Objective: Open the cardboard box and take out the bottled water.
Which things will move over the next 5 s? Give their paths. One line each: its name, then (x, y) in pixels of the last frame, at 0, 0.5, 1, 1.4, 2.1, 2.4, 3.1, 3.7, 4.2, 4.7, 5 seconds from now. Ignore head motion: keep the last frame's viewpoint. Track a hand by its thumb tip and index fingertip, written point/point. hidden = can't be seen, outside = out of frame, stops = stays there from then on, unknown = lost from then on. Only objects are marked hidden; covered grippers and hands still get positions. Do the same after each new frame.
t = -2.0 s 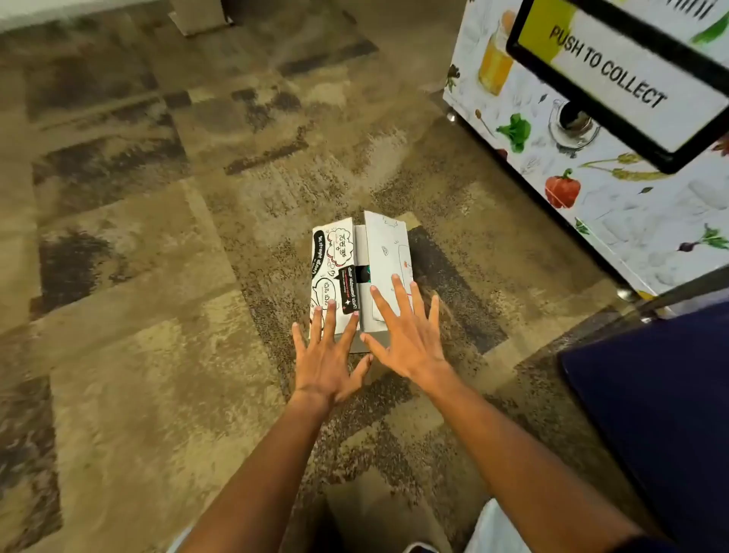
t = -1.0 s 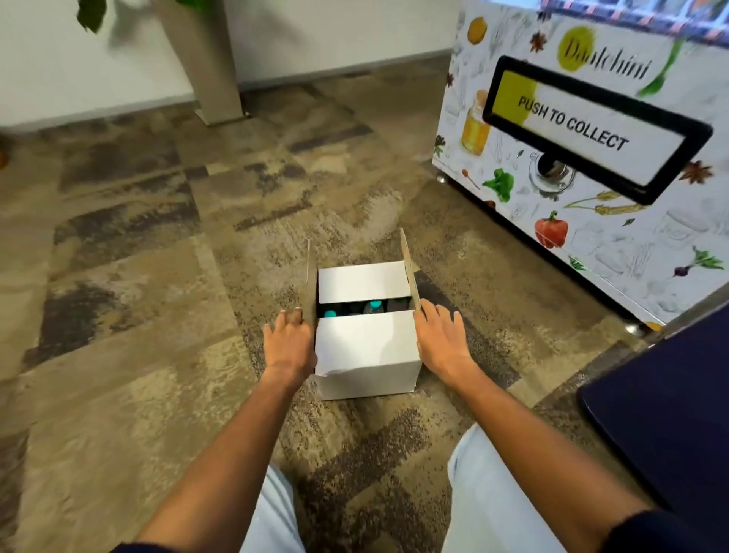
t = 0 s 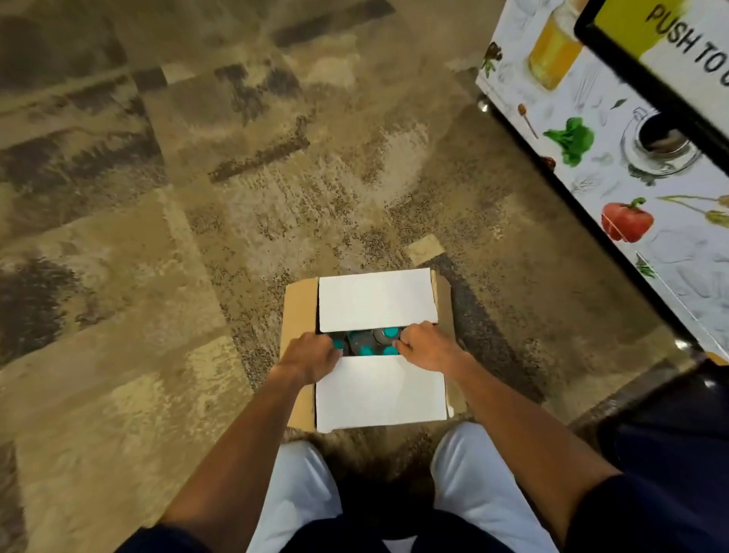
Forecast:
cardboard box: (374, 350) (374, 345) (375, 377) (379, 383) (376, 355) (377, 361) stops
water bottle with teal cap: hidden hidden hidden hidden (338, 303) (338, 303) (337, 300) (341, 303) (357, 287) (449, 275) (491, 297)
water bottle with teal cap: hidden hidden hidden hidden (365, 300) (365, 300) (365, 300) (362, 310) (383, 296) (480, 275) (516, 297)
left hand: (337, 350)/(324, 359) (357, 405)/(348, 405) (364, 442)/(355, 441) (335, 333)/(340, 336) (349, 286)/(333, 267) (339, 305)/(335, 270) (338, 302)/(325, 290) (339, 311)/(329, 298) (358, 275)/(348, 264) (462, 262)/(450, 253) (506, 289)/(496, 278)
right hand: (395, 341)/(407, 349) (417, 395)/(422, 392) (423, 417)/(419, 413) (428, 335)/(429, 328) (402, 301)/(412, 263) (399, 299)/(409, 265) (373, 296)/(364, 276) (362, 313)/(361, 295) (377, 286)/(388, 269) (479, 261)/(493, 251) (513, 286)/(526, 278)

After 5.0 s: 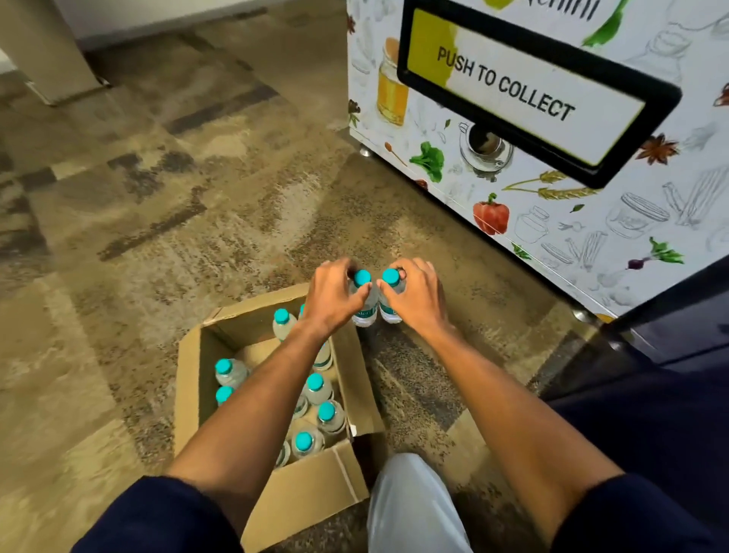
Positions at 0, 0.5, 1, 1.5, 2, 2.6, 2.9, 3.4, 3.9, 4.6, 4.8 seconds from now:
water bottle with teal cap: (363, 299) (378, 320) (372, 322) stops
water bottle with teal cap: (392, 295) (399, 321) stops
water bottle with teal cap: (231, 373) (231, 373) (231, 373) (231, 373) (235, 369) (232, 362) (240, 346) (332, 319) (381, 353) stops
water bottle with teal cap: hidden hidden hidden hidden (287, 364) (284, 360) (281, 341) (362, 311) (400, 343) (400, 356) (406, 350)
left hand: (370, 286)/(360, 278) (383, 320)/(374, 305) (371, 318)/(359, 301) (290, 332)/(282, 322) (231, 368)/(226, 352) (234, 361)/(218, 349) (237, 336)/(226, 333) (336, 307)/(318, 307) (389, 343)/(377, 332) (370, 339)/(361, 322) (327, 347)/(321, 333)
right hand: (380, 283)/(391, 273) (400, 321)/(400, 306) (395, 321)/(401, 293) (332, 328)/(336, 303) (280, 365)/(277, 341) (278, 361)/(274, 341) (269, 334)/(276, 317) (347, 299)/(357, 281) (398, 339)/(403, 321) (390, 339)/(395, 319) (348, 348)/(351, 329)

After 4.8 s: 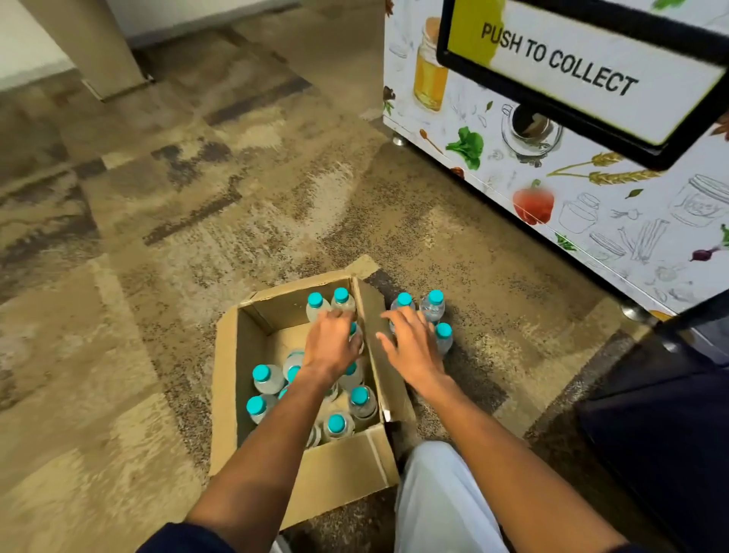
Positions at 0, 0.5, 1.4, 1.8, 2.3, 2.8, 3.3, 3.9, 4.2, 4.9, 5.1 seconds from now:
water bottle with teal cap: (322, 379) (325, 379) (345, 332) (419, 357) (424, 369) (424, 369) (418, 373) stops
water bottle with teal cap: (352, 374) (344, 376) (380, 321) (447, 346) (444, 371) stops
water bottle with teal cap: (269, 379) (269, 379) (269, 379) (269, 379) (269, 379) (269, 379) (269, 379) (265, 377) (265, 378) (283, 343) (331, 327)
water bottle with teal cap: (292, 393) (292, 393) (292, 393) (292, 393) (292, 393) (292, 393) (288, 390) (284, 387) (284, 388) (315, 341) (365, 320)
left hand: (359, 332)/(353, 318) (322, 372)/(318, 358) (356, 315)/(341, 309) (434, 347)/(414, 337) (431, 368)/(422, 351) (433, 371)/(418, 349) (348, 344)/(337, 331) (250, 375)/(250, 360) (256, 375)/(249, 363) (287, 329)/(271, 314) (339, 309)/(317, 301)
right hand: (380, 334)/(383, 315) (347, 375)/(335, 355) (372, 305)/(378, 292) (439, 331)/(451, 321) (444, 368)/(452, 357) (441, 354)/(449, 346) (355, 346)/(360, 332) (277, 388)/(278, 361) (278, 388)/(277, 362) (303, 331)/(311, 306) (356, 303)/(367, 282)

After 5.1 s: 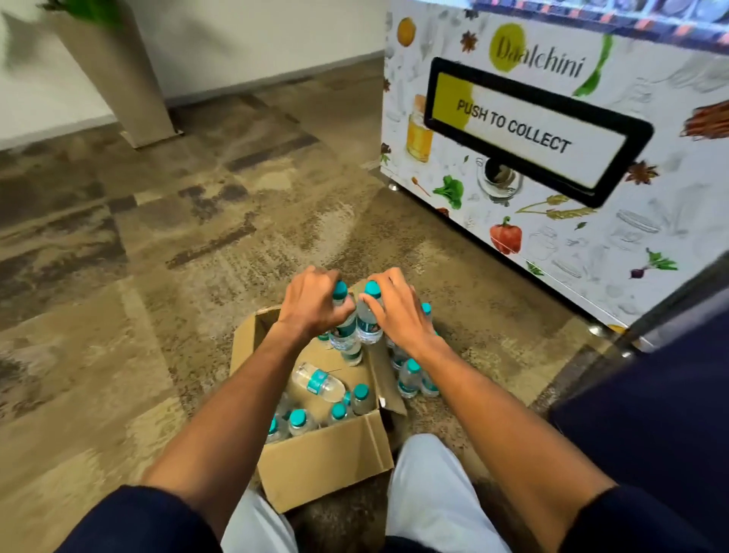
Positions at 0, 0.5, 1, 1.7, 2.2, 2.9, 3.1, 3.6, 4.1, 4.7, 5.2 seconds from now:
water bottle with teal cap: (343, 316) (462, 330) (467, 362) stops
water bottle with teal cap: (369, 312) (479, 319) (485, 365) (491, 367) stops
water bottle with teal cap: (276, 401) (276, 401) (276, 401) (276, 401) (276, 401) (275, 400) (274, 400) (278, 382) (317, 343) (437, 358) (440, 401)
water bottle with teal cap: (320, 383) (320, 383) (320, 383) (320, 383) (320, 383) (315, 380) (315, 382) (316, 367) (347, 334) (465, 354) (463, 391)
left hand: (350, 299)/(333, 294) (474, 314)/(457, 310) (474, 353)/(465, 345) (424, 320)/(417, 310) (309, 349)/(302, 336) (284, 397)/(274, 379) (280, 396)/(275, 377) (279, 377)/(278, 358) (320, 335)/(315, 324) (441, 347)/(430, 338) (444, 394)/(436, 380)
right hand: (363, 297)/(371, 282) (474, 310)/(483, 297) (483, 361)/(491, 347) (439, 329)/(442, 324) (328, 359)/(325, 354) (334, 401)/(334, 373) (335, 404)/(333, 372) (322, 365)/(316, 353) (345, 324)/(349, 306) (458, 334)/(465, 326) (464, 386)/(467, 378)

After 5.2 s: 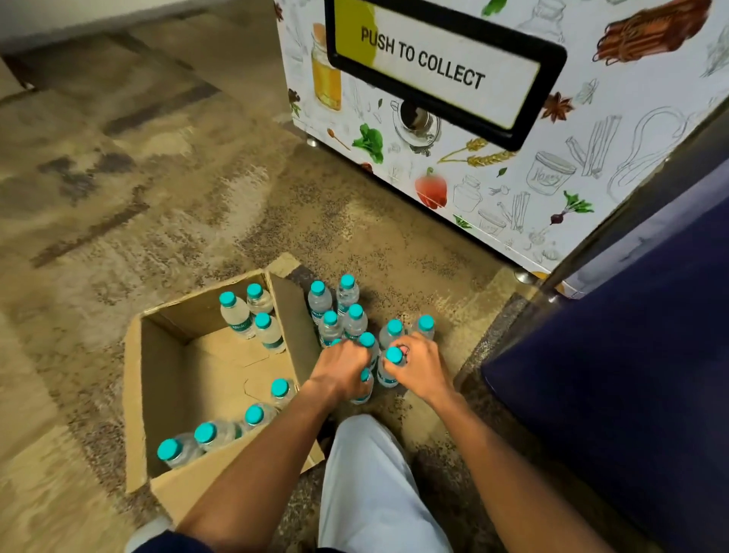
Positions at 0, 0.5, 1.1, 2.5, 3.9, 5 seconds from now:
water bottle with teal cap: (261, 416) (261, 416) (261, 416) (327, 265) hidden (378, 315)
water bottle with teal cap: (284, 392) (284, 392) (284, 392) (358, 263) (409, 310) (409, 310)
left hand: (367, 376)/(359, 362) (365, 380)/(353, 360) (276, 394)/(257, 383) (334, 251)/(318, 247) (350, 296)/(341, 287) (180, 453)/(173, 424)
right hand: (389, 363)/(392, 354) (381, 364)/(386, 349) (274, 389)/(273, 359) (345, 245)/(359, 240) (358, 290)/(361, 280) (200, 447)/(198, 422)

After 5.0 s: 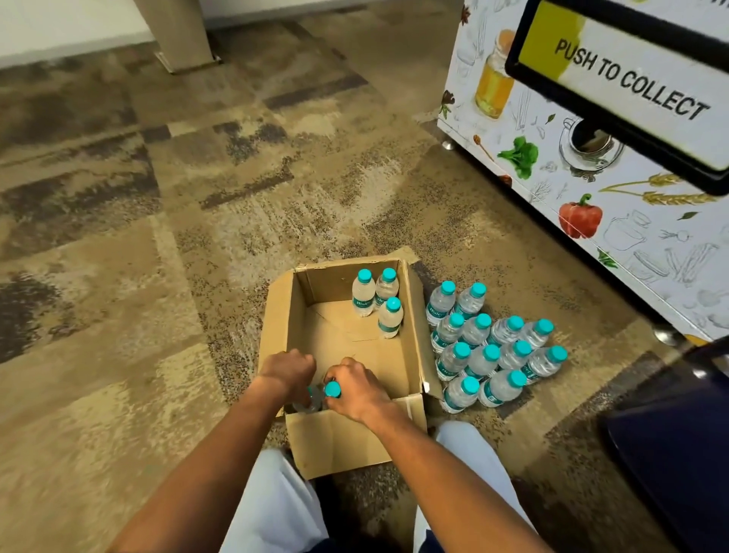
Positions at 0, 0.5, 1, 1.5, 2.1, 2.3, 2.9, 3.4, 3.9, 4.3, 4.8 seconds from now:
water bottle with teal cap: (308, 398) (325, 345) (439, 238) (454, 257) (448, 278) (452, 271) (447, 273) (447, 273) (447, 273) (447, 273) hidden
water bottle with teal cap: (331, 395) (353, 356) (475, 250) (517, 278) (505, 301) stops
water bottle with teal cap: (363, 291) (363, 291) (363, 291) (363, 291) (363, 291) (363, 291) (367, 292) (366, 303) (370, 269) (450, 205) (483, 265)
water bottle with teal cap: (390, 317) (390, 317) (390, 317) (390, 317) (390, 316) (390, 315) (390, 314) (386, 319) (395, 281) (478, 217) (503, 271)
left hand: (310, 399)/(305, 372) (337, 338)/(325, 326) (441, 226)/(428, 227) (459, 246)/(448, 242) (452, 275)/(444, 267) (450, 267)/(441, 259) (367, 281)/(365, 269) (364, 298)/(367, 286) (384, 253)/(372, 246) (477, 182)/(454, 179) (503, 258)/(495, 241)
right hand: (327, 400)/(327, 378) (344, 347)/(352, 330) (468, 226)/(480, 229) (513, 265)/(521, 259) (505, 291)/(514, 282) (496, 281)/(506, 270) (396, 304)/(396, 282) (396, 310)/(392, 294) (399, 263)/(408, 251) (491, 196)/(503, 180) (517, 264)/(518, 246)

